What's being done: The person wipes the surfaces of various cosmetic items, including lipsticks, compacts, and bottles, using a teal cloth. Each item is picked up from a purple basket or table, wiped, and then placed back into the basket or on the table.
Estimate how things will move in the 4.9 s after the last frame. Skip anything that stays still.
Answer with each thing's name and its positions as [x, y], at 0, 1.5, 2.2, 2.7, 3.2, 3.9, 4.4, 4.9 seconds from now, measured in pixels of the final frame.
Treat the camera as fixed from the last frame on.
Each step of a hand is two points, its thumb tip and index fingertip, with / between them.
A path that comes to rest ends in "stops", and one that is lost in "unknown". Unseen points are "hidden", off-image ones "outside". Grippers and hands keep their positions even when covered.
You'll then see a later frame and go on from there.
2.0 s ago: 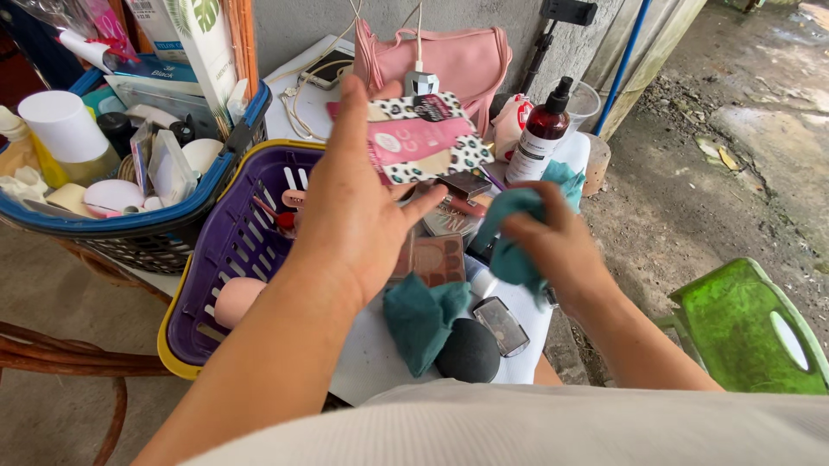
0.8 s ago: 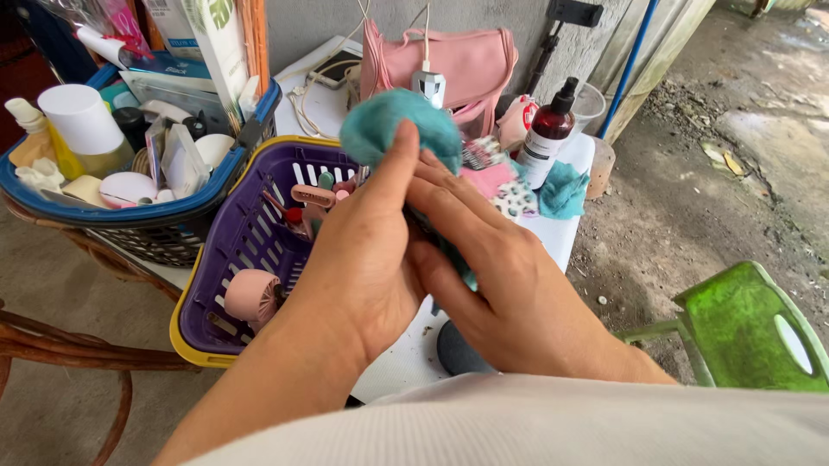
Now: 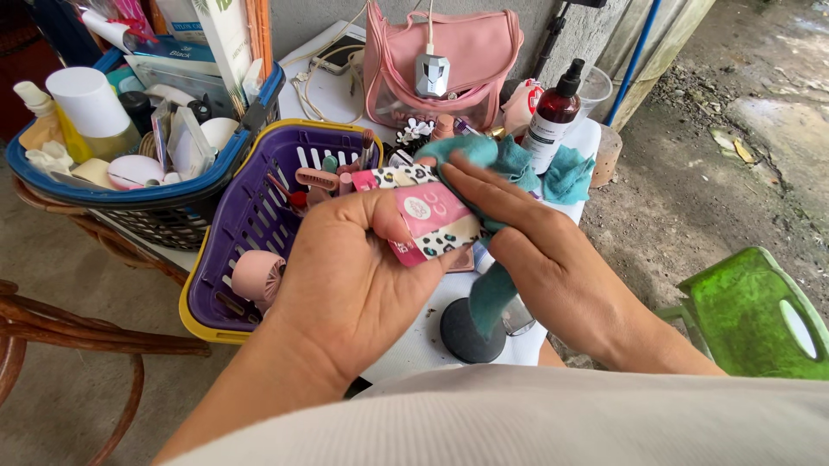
teal wiping cloth: [477, 175] [468, 181] [432, 193] [566, 154] [445, 179] [437, 214] [564, 258] [521, 137]
pink leopard-print sachet: [425, 214] [417, 189] [368, 222] [453, 190] [412, 215] [458, 179] [480, 242] [410, 210]
left hand: [413, 219]/[451, 168] [345, 197]/[405, 153] [352, 189]/[413, 153] [443, 164]/[491, 133] [381, 175]/[420, 146] [389, 178]/[414, 159] [444, 162]/[451, 141] [368, 153]/[386, 149]
right hand: [514, 248]/[458, 174] [541, 226]/[429, 125] [512, 307]/[430, 226] [534, 147]/[526, 120] [507, 242]/[425, 160] [496, 273]/[406, 193] [515, 241]/[506, 232] [528, 75]/[495, 86]

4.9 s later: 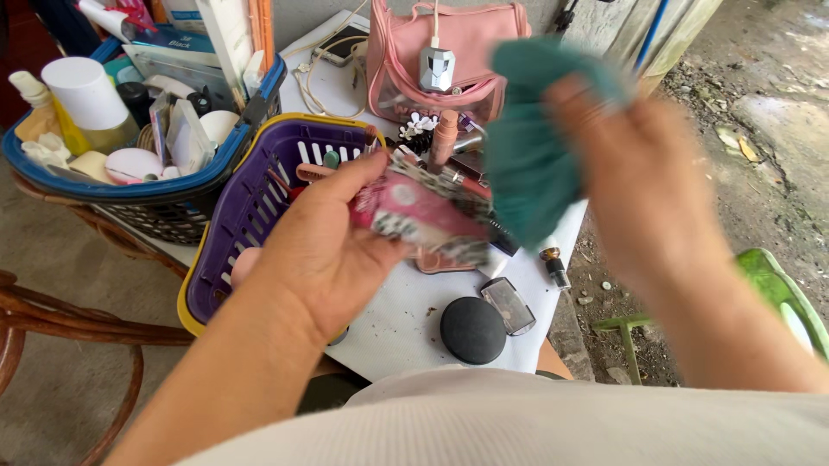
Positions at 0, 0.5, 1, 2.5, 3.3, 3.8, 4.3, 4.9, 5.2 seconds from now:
teal wiping cloth: [538, 140] [434, 197] [541, 179] [516, 218] [440, 185] [418, 203] [422, 204] [426, 205] [411, 140]
pink leopard-print sachet: [421, 210] [427, 205] [434, 201] [314, 52] [312, 150] [306, 142] [305, 132] [299, 129] [306, 135]
left hand: [381, 151]/[398, 148] [391, 125]/[441, 130] [400, 155]/[429, 119] [317, 35]/outside [312, 144]/[324, 129] [306, 134]/[312, 128] [282, 126]/[275, 120] [283, 122]/[271, 117] [285, 129]/[281, 119]
right hand: [548, 77]/[512, 87] [466, 256]/[419, 176] [565, 130]/[526, 107] [560, 204]/[499, 187] [414, 143]/[422, 127] [396, 175]/[418, 164] [399, 180]/[421, 167] [397, 185]/[418, 160] [390, 67]/[394, 66]

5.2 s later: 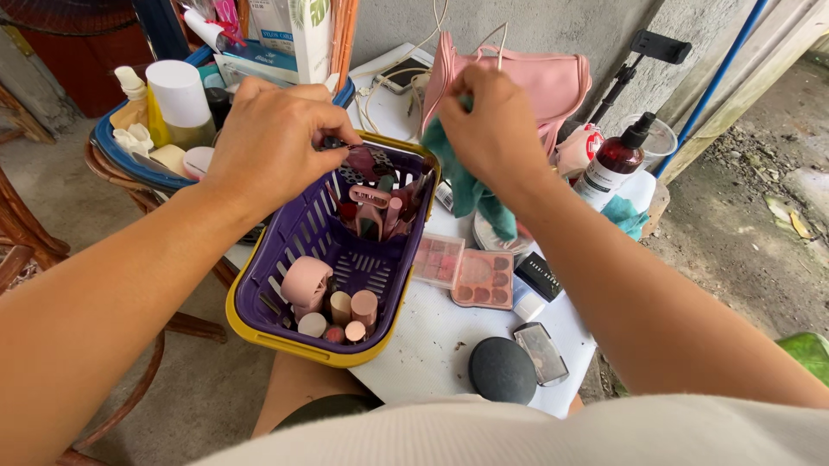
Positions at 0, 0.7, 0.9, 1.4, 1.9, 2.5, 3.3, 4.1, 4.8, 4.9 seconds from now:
teal wiping cloth: [461, 175] [464, 234] [471, 238] [517, 234] [504, 132] [520, 207] [528, 305] [504, 218] [564, 272] [549, 283]
pink leopard-print sachet: [368, 163] [371, 177] [382, 177] [390, 178] [405, 180] stops
amber dropper bottle with white label: [444, 195] [465, 165] [471, 155] [491, 125] [490, 169] [490, 223] [538, 198] [454, 145] [530, 200] [528, 195]
left hand: [349, 155]/[347, 146] [370, 176]/[380, 159] [373, 179]/[383, 163] [462, 112]/[479, 132] [467, 159]/[517, 178] [461, 159]/[505, 206] [557, 158]/[545, 162] [452, 108]/[482, 121] [529, 150]/[515, 163] [533, 145]/[528, 153]
right hand: [451, 107]/[454, 105] [435, 203]/[455, 196] [438, 211]/[460, 199] [506, 165]/[488, 170] [529, 225]/[507, 174] [528, 233]/[513, 188] [549, 229]/[513, 223] [511, 246]/[495, 142] [588, 182]/[532, 181] [579, 203]/[533, 194]

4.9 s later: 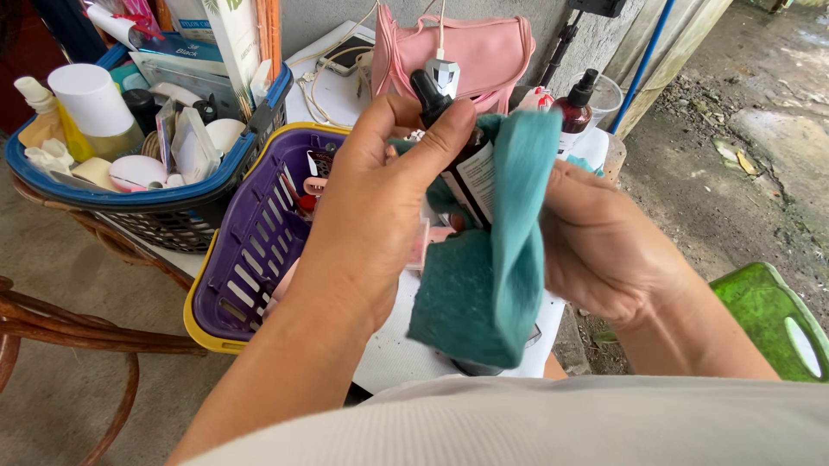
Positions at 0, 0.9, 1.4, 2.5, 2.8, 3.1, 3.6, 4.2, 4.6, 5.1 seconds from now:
teal wiping cloth: [499, 252] [453, 216] [492, 302] [516, 222] [488, 212] [511, 187] [502, 225] [266, 268] [270, 265] [275, 258]
amber dropper bottle with white label: [469, 166] [431, 164] [446, 205] [410, 166] [379, 165] [408, 165] [251, 228] [242, 314] [242, 315] [249, 315]
pink mini handheld fan: [284, 283] [284, 283] [284, 283] [284, 283] [284, 283] [284, 283] [284, 283] [272, 301] stops
left hand: [460, 111]/[461, 122] [416, 132]/[428, 130] [423, 123]/[443, 154] [377, 117]/[357, 126] [327, 162]/[336, 106] [346, 155]/[351, 128] [238, 215]/[232, 189] [234, 327]/[232, 296] [232, 331]/[235, 299] [241, 329]/[225, 300]
right hand: [518, 168]/[475, 164] [491, 146]/[452, 148] [430, 187]/[419, 218] [413, 86]/[372, 190] [454, 170]/[405, 145] [462, 201]/[445, 130] [468, 196]/[444, 194] [281, 321]/[299, 265] [294, 294]/[246, 256] [298, 285]/[244, 255]

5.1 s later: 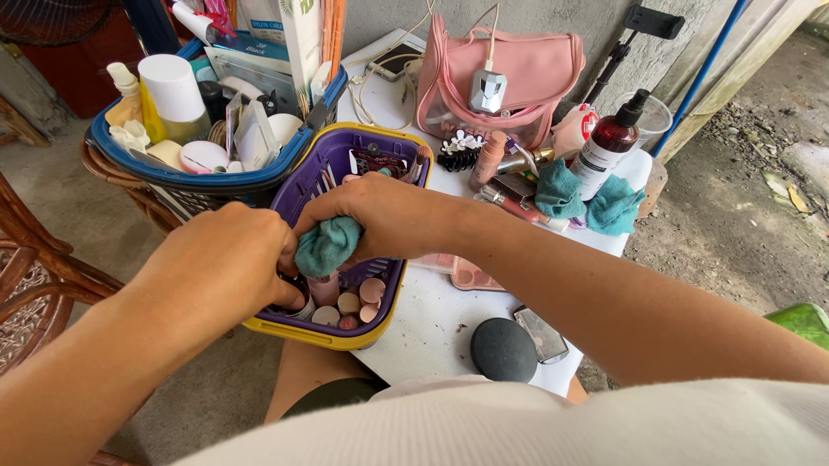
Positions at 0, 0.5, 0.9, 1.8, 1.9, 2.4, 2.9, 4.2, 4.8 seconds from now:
teal wiping cloth: [328, 245] [318, 233] [344, 261] [357, 200] [467, 99] [615, 199] [669, 284] [594, 193] [703, 179]
pink eyeshadow palette with black back: [475, 276] [475, 276] [475, 276] [475, 276] [475, 276] [475, 276] [520, 251] [550, 243] hidden
pink mini handheld fan: [323, 282] [305, 269] [302, 259] [321, 280] [323, 270] stops
left hand: [292, 308]/[279, 280] [309, 277]/[295, 214] [315, 284]/[320, 227] [320, 280]/[324, 223] [317, 237]/[315, 189] [484, 198]/[500, 129] [484, 282]/[488, 215] [487, 206]/[550, 168] outside
right hand: [346, 272]/[300, 240] [337, 265]/[307, 217] [377, 280]/[376, 257] [380, 229]/[358, 181] [458, 146]/[475, 92] [666, 143]/[605, 139] [686, 249]/[649, 250] [678, 152]/[649, 151] [815, 94]/[711, 100]

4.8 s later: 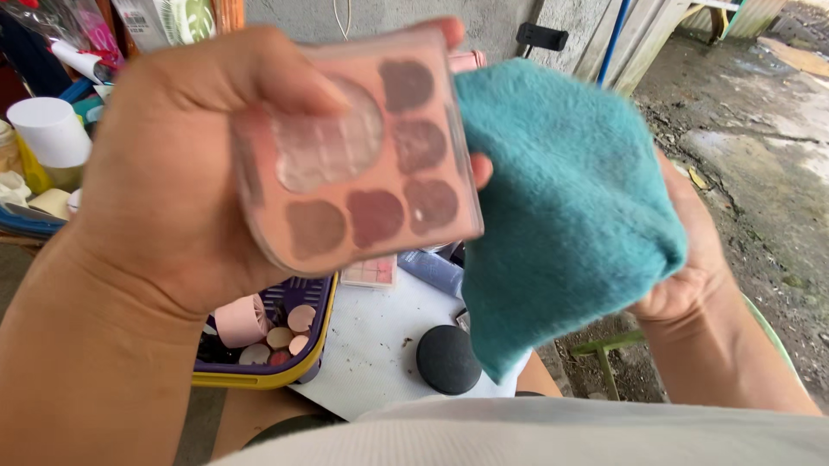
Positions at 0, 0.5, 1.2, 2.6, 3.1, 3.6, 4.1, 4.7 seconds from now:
teal wiping cloth: [563, 201] [418, 112] [351, 291] [541, 170] [588, 168] [393, 215] [415, 228] [433, 193]
pink eyeshadow palette with black back: [360, 149] hidden hidden [378, 184] [424, 230] [408, 249] [394, 265] [390, 228]
left hand: [340, 99]/[441, 30] [307, 47]/[403, 77] [342, 165]/[441, 209] [344, 93]/[431, 150] [407, 213]/[460, 207] [343, 131]/[417, 146] [398, 185]/[438, 204] [354, 147]/[423, 179]
right hand: [629, 124]/[555, 135] [403, 193]/[407, 96] [415, 359]/[376, 275] [481, 212]/[491, 161] [585, 108]/[578, 107] [440, 282]/[414, 208] [433, 268]/[414, 230] [420, 234]/[415, 213]

